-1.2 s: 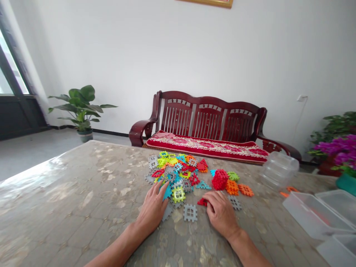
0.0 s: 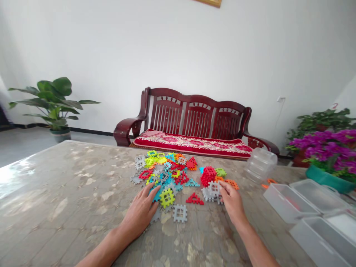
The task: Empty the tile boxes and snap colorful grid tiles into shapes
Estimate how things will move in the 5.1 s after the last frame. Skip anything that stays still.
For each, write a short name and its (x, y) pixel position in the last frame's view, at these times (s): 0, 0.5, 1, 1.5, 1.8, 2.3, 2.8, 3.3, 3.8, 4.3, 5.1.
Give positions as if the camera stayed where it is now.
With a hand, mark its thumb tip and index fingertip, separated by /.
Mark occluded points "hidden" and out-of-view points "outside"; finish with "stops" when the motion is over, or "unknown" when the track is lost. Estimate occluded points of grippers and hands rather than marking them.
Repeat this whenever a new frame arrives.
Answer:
gray grid tile: (215, 188) (213, 189) (210, 191) (209, 192) (209, 193) (208, 194) (208, 194) (208, 194) (208, 194) (208, 194) hidden
gray grid tile: hidden hidden hidden hidden hidden hidden hidden hidden hidden (176, 192) (196, 182)
right hand: (220, 186)/(216, 181) (220, 187)/(216, 183) (208, 194)/(211, 185) (207, 197)/(209, 185) (209, 195)/(210, 185) (225, 197)/(218, 191) (224, 198)/(219, 193) (211, 194)/(209, 188) (186, 198)/(173, 184) (181, 197)/(171, 185) (201, 178)/(196, 174)

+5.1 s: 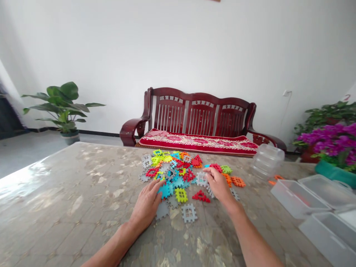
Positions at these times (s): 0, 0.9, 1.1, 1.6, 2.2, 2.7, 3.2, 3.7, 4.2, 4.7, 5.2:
lime green grid tile: (181, 195) (181, 195) (181, 195) (181, 196) (183, 195) (184, 196) (186, 194) (230, 161) (225, 167) stops
gray grid tile: (202, 179) (214, 190) stops
left hand: (159, 192)/(165, 182) (152, 189)/(156, 179) (147, 187)/(149, 176) stops
right hand: (207, 175)/(202, 172) (219, 184)/(215, 185) (213, 182)/(209, 184) (184, 201)/(182, 189) (184, 202)/(181, 191) (186, 202)/(182, 191) (188, 201)/(181, 188) (229, 166)/(226, 155) (231, 171)/(222, 164) (228, 161)/(222, 156) (186, 177)/(182, 170)

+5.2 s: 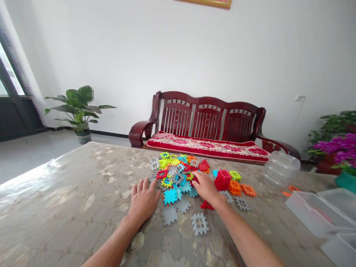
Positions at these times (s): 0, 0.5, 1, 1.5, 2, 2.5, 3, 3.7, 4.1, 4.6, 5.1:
lime green frame tile: (190, 177) (189, 177) (193, 187) (194, 190) (195, 193) (227, 160) (235, 173) stops
right hand: (194, 182)/(190, 174) (194, 181)/(191, 180) (199, 179)/(195, 181) (192, 197)/(189, 181) (195, 203)/(189, 185) (222, 168)/(223, 155) (241, 177)/(231, 167) (242, 178)/(231, 166) (219, 178)/(209, 170) (196, 190)/(191, 178) (199, 189)/(195, 173)

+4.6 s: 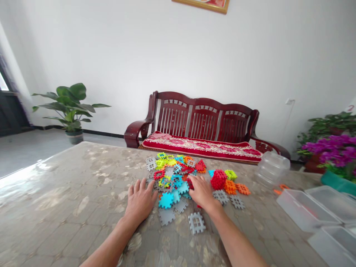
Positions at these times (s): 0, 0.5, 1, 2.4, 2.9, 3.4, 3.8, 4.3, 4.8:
red square tile: (190, 183) (193, 183) (222, 172) (219, 175) stops
right hand: (193, 189)/(188, 178) (196, 189)/(192, 173) (225, 177)/(222, 161) (188, 194)/(183, 187) (193, 184)/(190, 178) (184, 205)/(180, 194) (180, 215)/(178, 198) (187, 208)/(179, 197) (189, 206)/(180, 195)

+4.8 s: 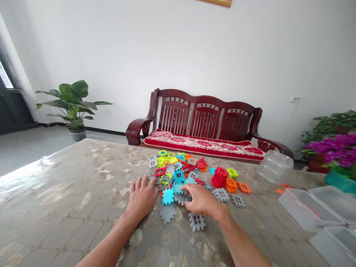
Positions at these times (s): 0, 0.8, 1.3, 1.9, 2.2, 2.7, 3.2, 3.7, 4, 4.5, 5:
solid gray square tile: (181, 199) (187, 190) (188, 194) (190, 186) (189, 187) (190, 188) (189, 188) (190, 187) (212, 185) (223, 189) (224, 192)
right hand: (189, 204)/(181, 192) (193, 187)/(185, 182) (189, 202)/(184, 186) (193, 189)/(186, 179) (190, 197)/(186, 178) (192, 196)/(186, 184) (190, 193)/(183, 182) (192, 193)/(183, 181) (215, 193)/(204, 180) (228, 196)/(216, 185) (228, 199)/(215, 187)

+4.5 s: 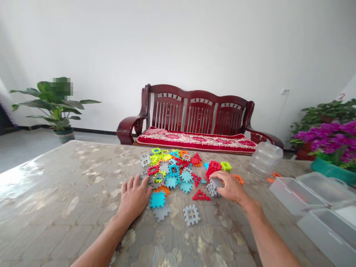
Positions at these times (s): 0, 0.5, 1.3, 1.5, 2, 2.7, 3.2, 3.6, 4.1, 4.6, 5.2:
solid teal square tile: (186, 186) (186, 186) (186, 186) (186, 186) (187, 182) (184, 191) (185, 191) (197, 182) (222, 181) (222, 184) (221, 185)
right hand: (222, 189)/(210, 179) (222, 192)/(209, 181) (189, 193)/(186, 182) (185, 192)/(184, 179) (192, 183)/(186, 180) (185, 197)/(183, 183) (188, 198)/(182, 182) (201, 189)/(196, 174) (225, 187)/(221, 174) (226, 189)/(221, 177) (224, 190)/(219, 178)

